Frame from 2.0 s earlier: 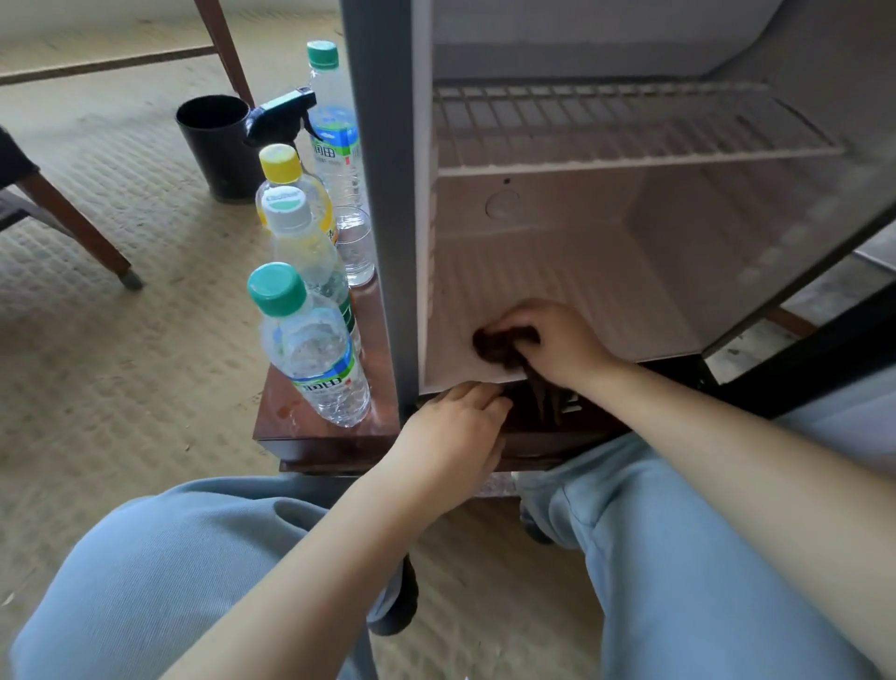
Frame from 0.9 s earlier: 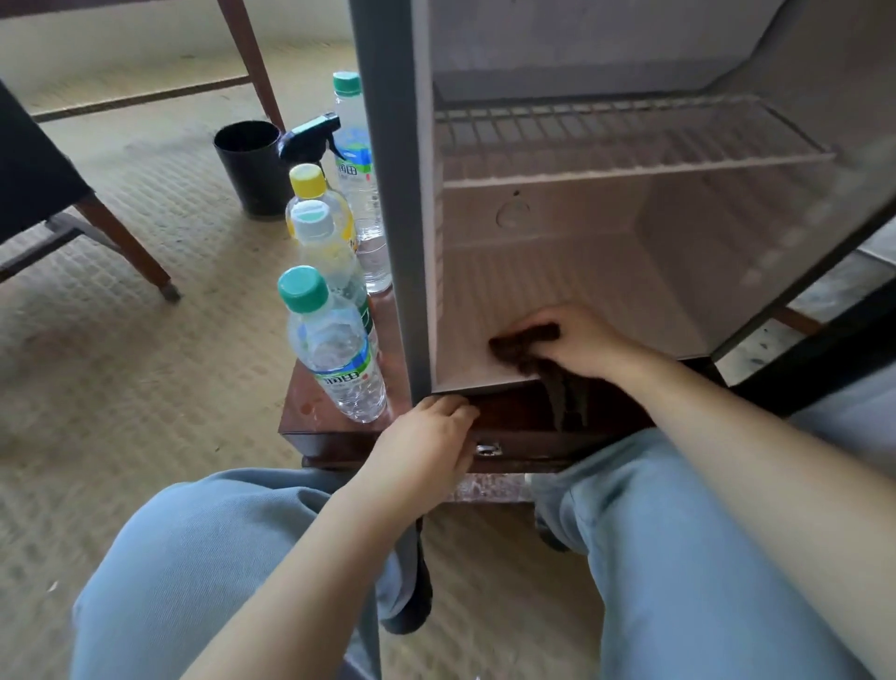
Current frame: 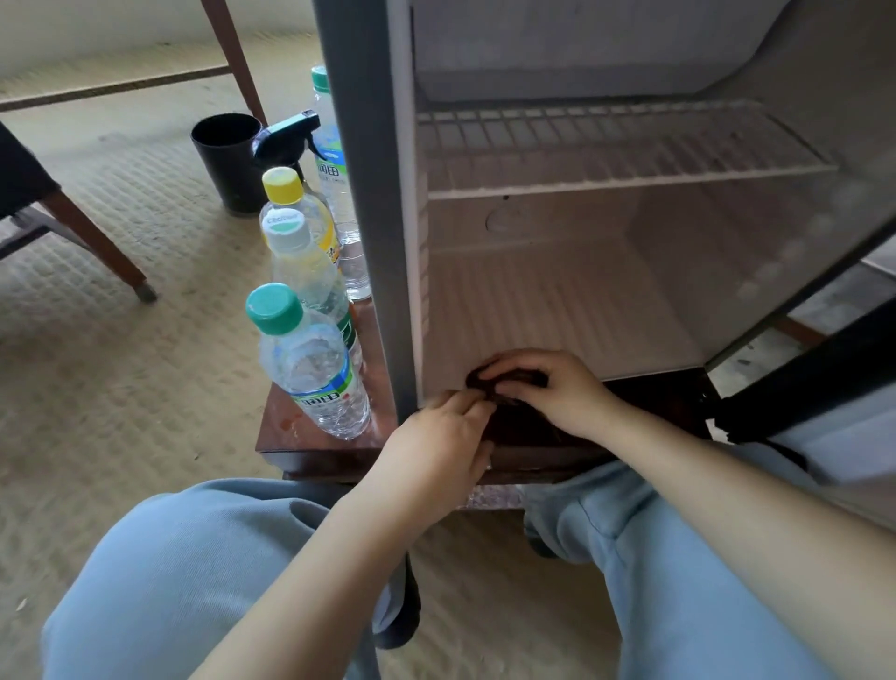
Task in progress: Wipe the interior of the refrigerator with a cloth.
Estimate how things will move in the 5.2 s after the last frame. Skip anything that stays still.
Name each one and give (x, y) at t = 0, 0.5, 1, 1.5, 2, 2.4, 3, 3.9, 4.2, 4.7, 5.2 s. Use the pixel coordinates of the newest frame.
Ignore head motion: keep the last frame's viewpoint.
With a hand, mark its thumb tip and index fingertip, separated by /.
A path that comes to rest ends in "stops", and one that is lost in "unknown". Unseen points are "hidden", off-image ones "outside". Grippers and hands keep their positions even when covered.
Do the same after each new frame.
dark brown cloth: (507, 384) (562, 341) (429, 349) (484, 373) (460, 415) (453, 273) (624, 283) (610, 241) (559, 243) (429, 259) (444, 379)
left hand: (494, 435)/(498, 388) (516, 413)/(525, 376) (478, 438)/(477, 418) (461, 475)/(451, 463) (445, 445)/(436, 420) (479, 422)/(476, 394) (520, 382)/(519, 359) (540, 370)/(537, 351) (500, 398)/(489, 402) (490, 408)/(486, 388) (433, 461)/(424, 467)
right hand: (496, 389)/(479, 378) (527, 356)/(553, 310) (429, 322)/(424, 279) (493, 387)/(479, 356) (470, 419)/(451, 413) (456, 284)/(443, 269) (622, 301)/(616, 271) (613, 254)/(612, 233) (574, 249)/(564, 238) (439, 266)/(425, 252) (453, 385)/(434, 384)

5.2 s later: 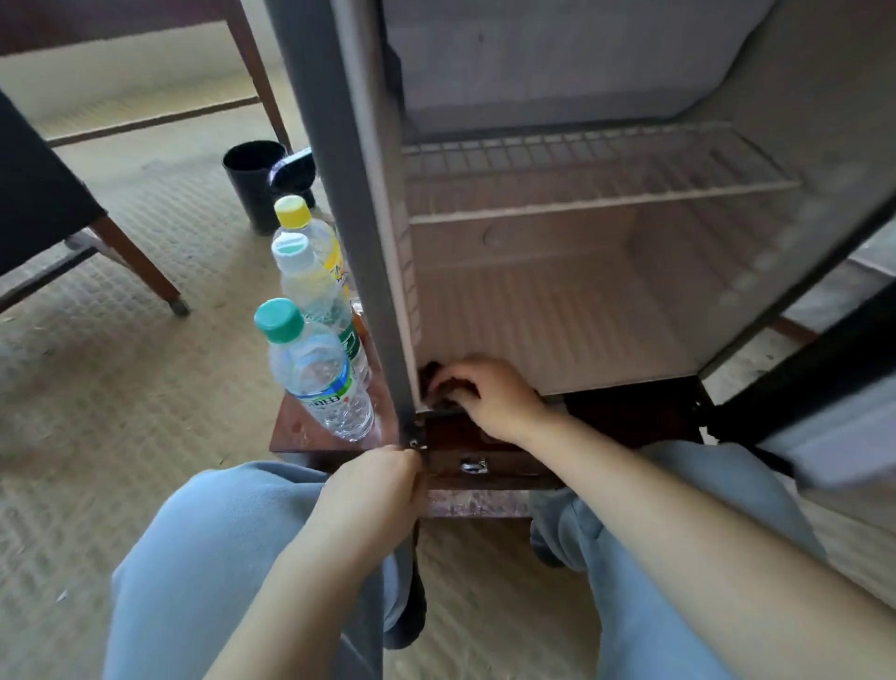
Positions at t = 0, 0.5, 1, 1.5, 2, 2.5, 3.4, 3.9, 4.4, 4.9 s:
dark brown cloth: (440, 386) (509, 539) (540, 645) (530, 564) (526, 620) (520, 516) (583, 299) (605, 298) (660, 304) (647, 293)
left hand: (425, 461)/(419, 467) (433, 499)/(433, 496) (460, 515)/(465, 487) (467, 513)/(475, 476) (506, 564)/(497, 491) (493, 497)/(491, 463) (500, 403)/(497, 363) (519, 394)/(514, 357) (580, 398)/(572, 373) (555, 383)/(548, 362)
right hand: (449, 391)/(430, 390) (532, 515)/(494, 490) (513, 554)/(479, 544) (543, 530)/(509, 517) (542, 531)/(509, 518) (565, 506)/(562, 455) (553, 304)/(572, 275) (628, 324)/(632, 293) (674, 312)/(659, 288) (663, 308)/(651, 265)

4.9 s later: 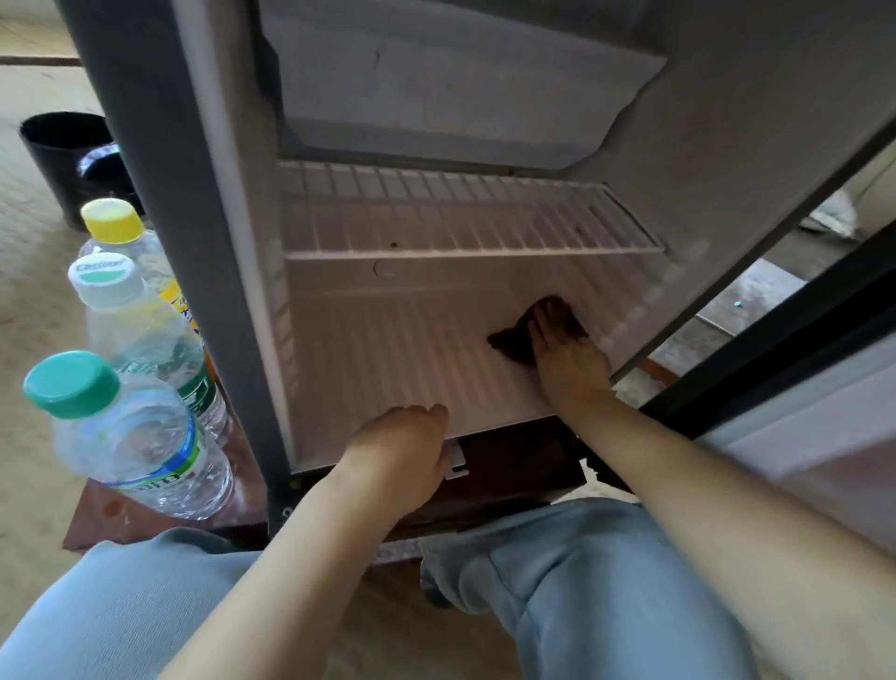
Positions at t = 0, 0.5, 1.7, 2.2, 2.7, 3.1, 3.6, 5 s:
dark brown cloth: (532, 332) (525, 323) (330, 307) (335, 298) (327, 301) (310, 273) (312, 375) (273, 321)
left hand: (452, 432)/(444, 407) (453, 412)/(447, 387) (394, 424)/(391, 398) (391, 436)/(379, 427) (390, 442)/(382, 433) (382, 434)/(381, 423) (215, 322)/(154, 313) (152, 306)/(213, 287)
right hand: (546, 347)/(536, 306) (532, 351)/(536, 303) (349, 304)/(333, 289) (341, 292)/(343, 290) (340, 295)/(328, 287) (314, 236)/(309, 230) (316, 342)/(313, 318) (300, 356)/(299, 288)

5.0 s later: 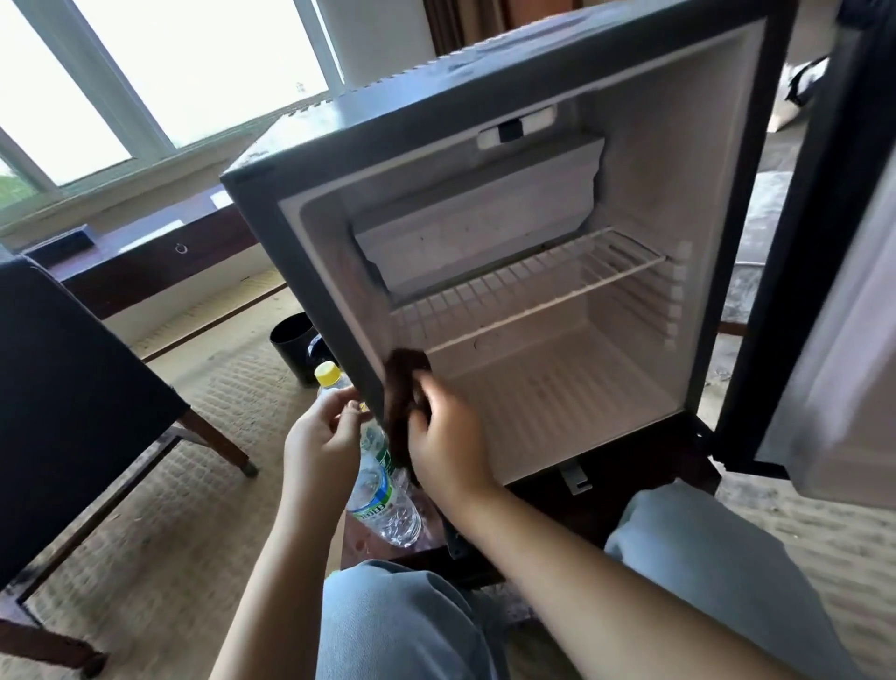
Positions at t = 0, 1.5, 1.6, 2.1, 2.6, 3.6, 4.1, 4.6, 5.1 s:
dark brown cloth: (402, 397) (576, 354) (572, 336) (543, 330) (530, 335) (462, 338) (555, 296) (544, 293) (463, 332)
left hand: (351, 405)/(371, 388) (508, 410)/(497, 405) (511, 410)/(498, 403) (510, 409)/(497, 397) (508, 410)/(496, 396) (506, 410)/(490, 396) (505, 409)/(488, 396) (506, 407)/(490, 395) (501, 411)/(474, 403)
right hand: (418, 411)/(411, 377) (588, 361)/(579, 356) (587, 332)/(577, 321) (555, 327)/(552, 329) (546, 333)/(535, 326) (467, 338)/(459, 325) (554, 317)/(576, 288) (547, 296)/(562, 267) (474, 337)/(465, 310)

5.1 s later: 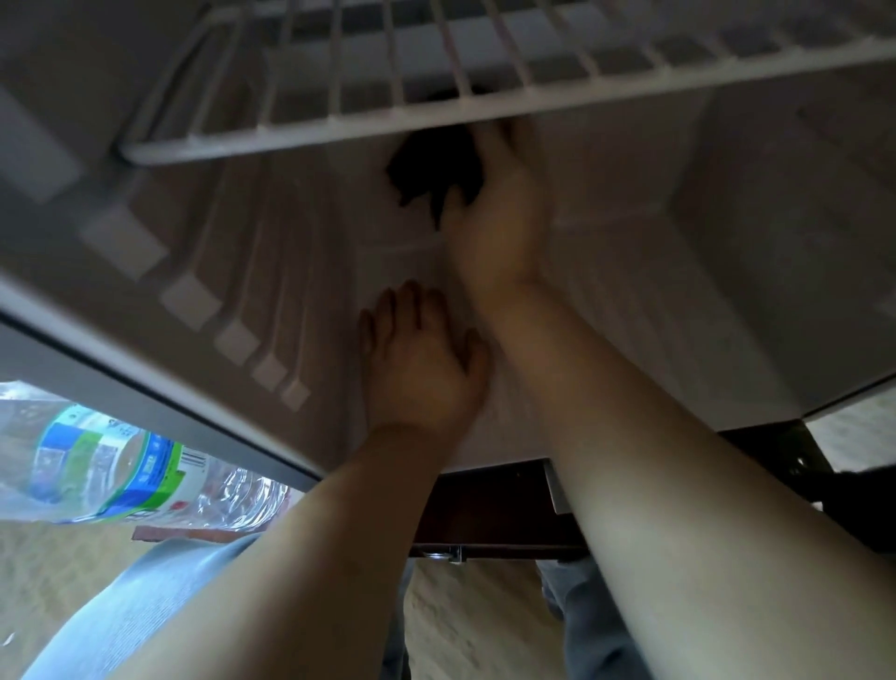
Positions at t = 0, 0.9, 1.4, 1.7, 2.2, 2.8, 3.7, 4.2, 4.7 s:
dark brown cloth: (437, 161) (569, 226) (391, 260) (379, 325) (410, 603) (442, 240) (409, 526) (474, 418) (555, 237)
left hand: (471, 337)/(430, 306) (446, 327)/(429, 307) (437, 392)/(433, 364) (434, 534)/(453, 499) (238, 619)/(279, 594) (327, 497)/(321, 498) (306, 518)/(330, 489) (358, 506)/(385, 464) (486, 338)/(475, 323)
right hand: (455, 179)/(452, 112) (580, 225)/(574, 215) (413, 267)/(389, 234) (396, 324)/(357, 300) (498, 605)/(436, 542) (480, 201)/(456, 185) (440, 519)/(391, 509) (558, 406)/(506, 354) (513, 273)/(509, 235)

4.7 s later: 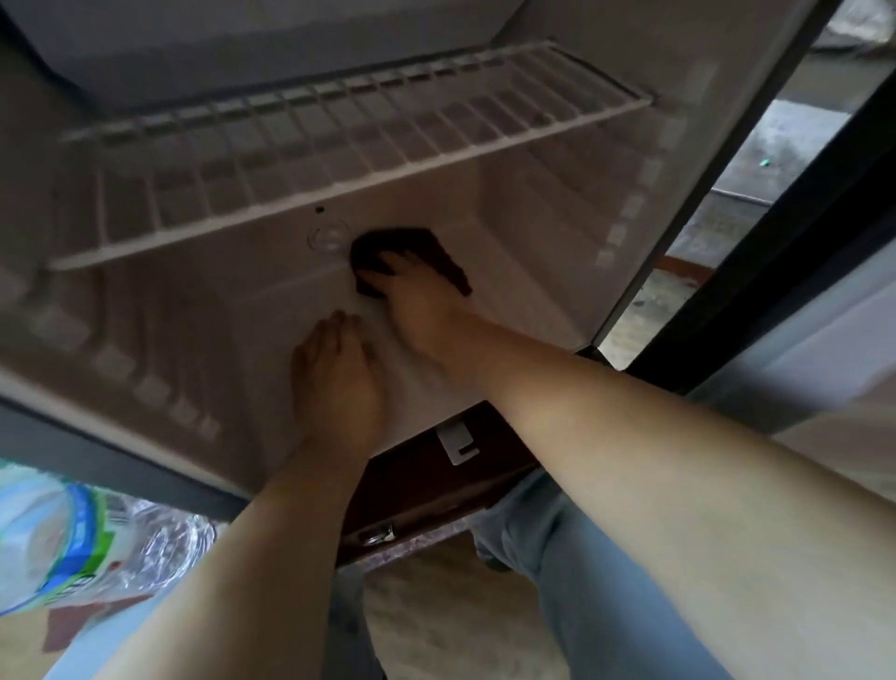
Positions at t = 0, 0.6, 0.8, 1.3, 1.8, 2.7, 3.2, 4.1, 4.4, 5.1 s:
dark brown cloth: (399, 255) (492, 265) (539, 324) (436, 323) (549, 227) (550, 197) (498, 157) (548, 232) (532, 221) (542, 190)
left hand: (364, 347)/(352, 338) (408, 354)/(402, 321) (446, 379)/(447, 338) (391, 337)/(382, 329) (476, 318)/(469, 301) (438, 319)/(434, 319) (428, 327)/(426, 321) (450, 339)/(442, 335) (462, 338)/(454, 330) (477, 338)/(477, 320)
right hand: (373, 290)/(362, 260) (491, 285)/(478, 260) (555, 334)/(533, 303) (442, 336)/(426, 316) (557, 286)/(550, 280) (578, 244)/(567, 221) (483, 209)/(480, 165) (558, 273)/(556, 259) (529, 258)/(519, 224) (575, 232)/(572, 193)

